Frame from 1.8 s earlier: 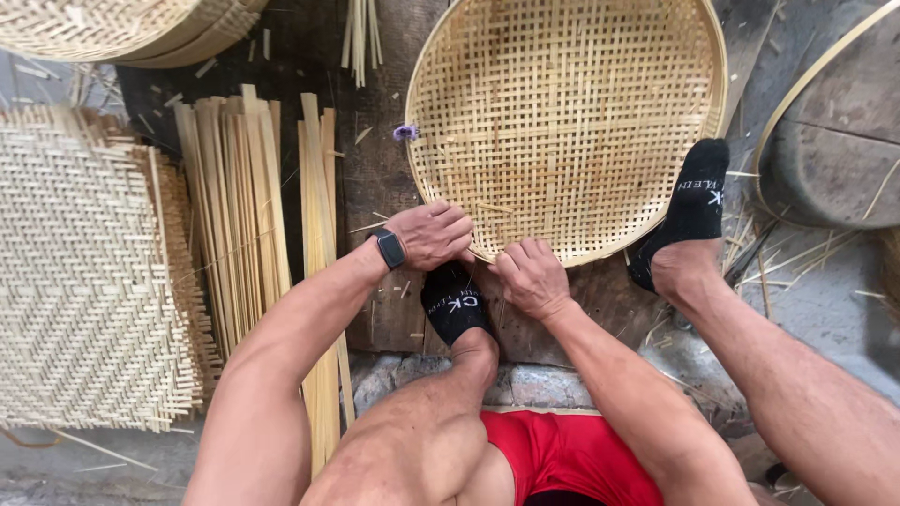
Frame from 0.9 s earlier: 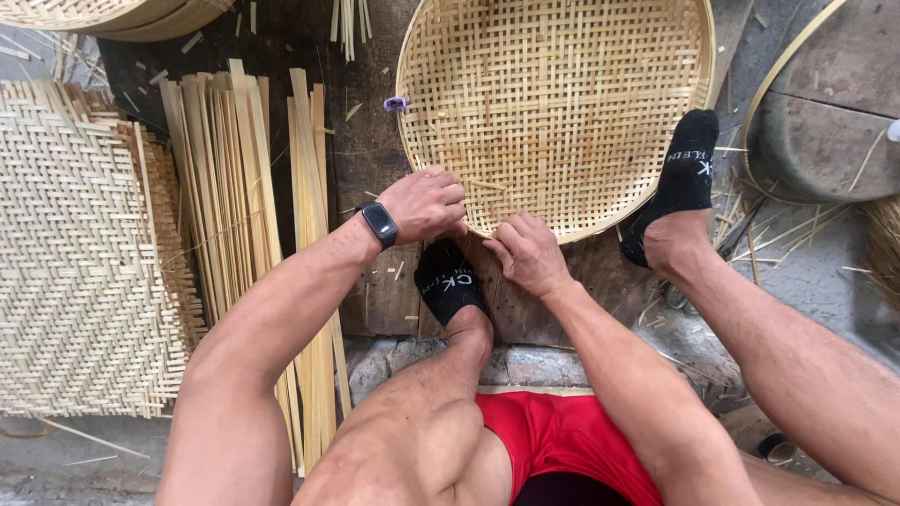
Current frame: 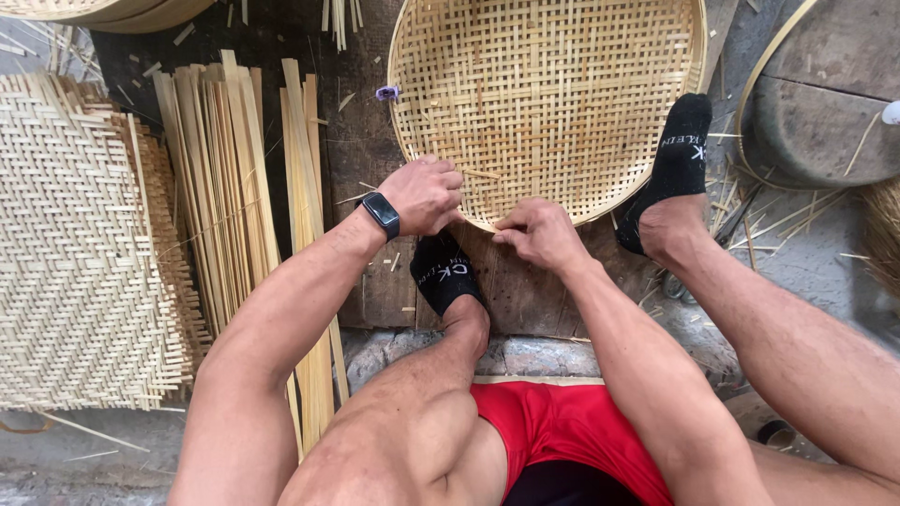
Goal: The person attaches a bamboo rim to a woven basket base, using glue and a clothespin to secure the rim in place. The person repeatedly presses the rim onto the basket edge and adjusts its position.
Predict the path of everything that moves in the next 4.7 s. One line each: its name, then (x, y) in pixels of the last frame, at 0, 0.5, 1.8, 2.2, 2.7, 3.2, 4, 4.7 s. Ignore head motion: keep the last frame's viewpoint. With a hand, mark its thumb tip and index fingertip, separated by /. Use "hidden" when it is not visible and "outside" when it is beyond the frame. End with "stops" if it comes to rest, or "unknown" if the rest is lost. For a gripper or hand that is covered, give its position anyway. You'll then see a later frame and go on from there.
round woven bamboo basket with rim and purple clothespin: (547, 84) (545, 82) (553, 95) (546, 92) (535, 101) stops
left hand: (461, 219)/(446, 205) (412, 194)/(415, 180) (430, 184)/(428, 178) (413, 171)/(394, 154) (406, 181)/(401, 177) (429, 216)/(434, 208) (458, 230)/(452, 227) (455, 228)/(459, 227)
right hand: (498, 240)/(501, 227) (493, 242)/(500, 225) (462, 221)/(462, 214) (454, 229)/(461, 220) (447, 235)/(456, 228) (456, 240)/(459, 234) (481, 239)/(485, 234) (479, 238)/(485, 234)

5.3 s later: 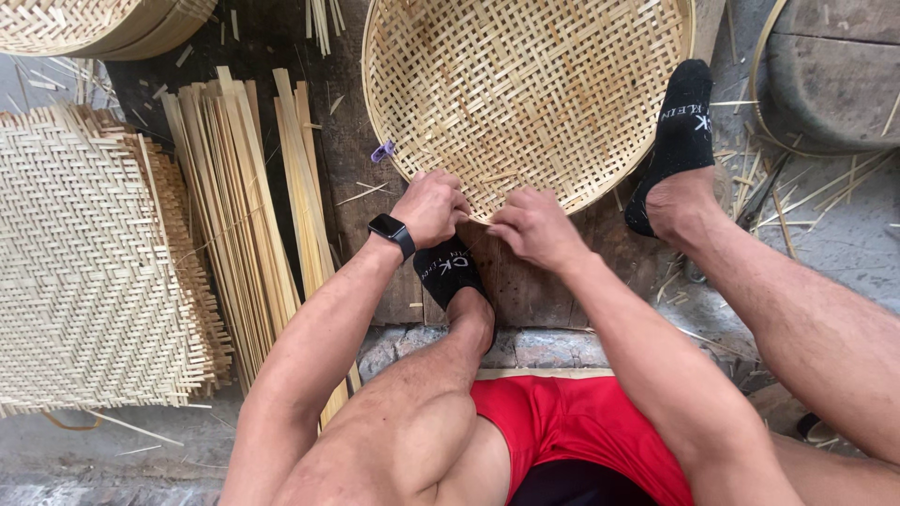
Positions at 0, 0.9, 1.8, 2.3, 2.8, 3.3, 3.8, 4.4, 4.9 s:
round woven bamboo basket with rim and purple clothespin: (529, 79) (521, 74) (519, 72) (511, 57) (502, 59) (506, 51) (510, 60) (508, 40) (506, 86)
left hand: (465, 215)/(467, 213) (445, 188)/(437, 190) (428, 167)/(430, 178) (447, 185)/(437, 185) (466, 198)/(468, 199) (467, 204)/(452, 193) (493, 210)/(478, 209) (402, 124)/(381, 87) (309, 5)/outside
right hand: (493, 232)/(499, 225) (511, 223)/(529, 208) (536, 201)/(535, 207) (570, 184)/(572, 184) (543, 187)/(540, 190) (543, 194)/(550, 190) (527, 217)/(535, 209) (677, 199)/(686, 182) outside

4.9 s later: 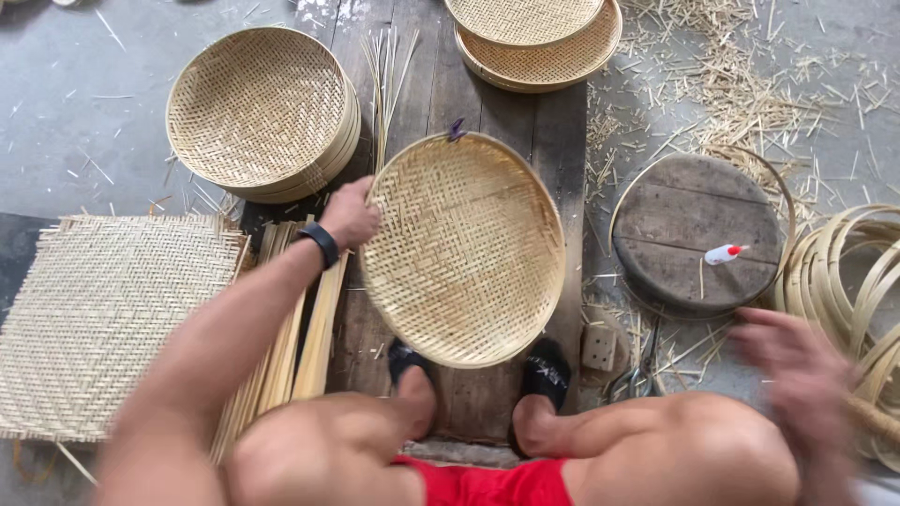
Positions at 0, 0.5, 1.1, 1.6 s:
round woven bamboo basket with rim and purple clothespin: (463, 250) (479, 271) stops
left hand: (373, 205)/(386, 190) (408, 215)/(401, 206) (396, 267)/(382, 270) (496, 275)/(478, 245)
right hand: (740, 333)/(737, 312) (562, 293)/(567, 295) (558, 281)/(573, 290) (521, 224)/(532, 198)

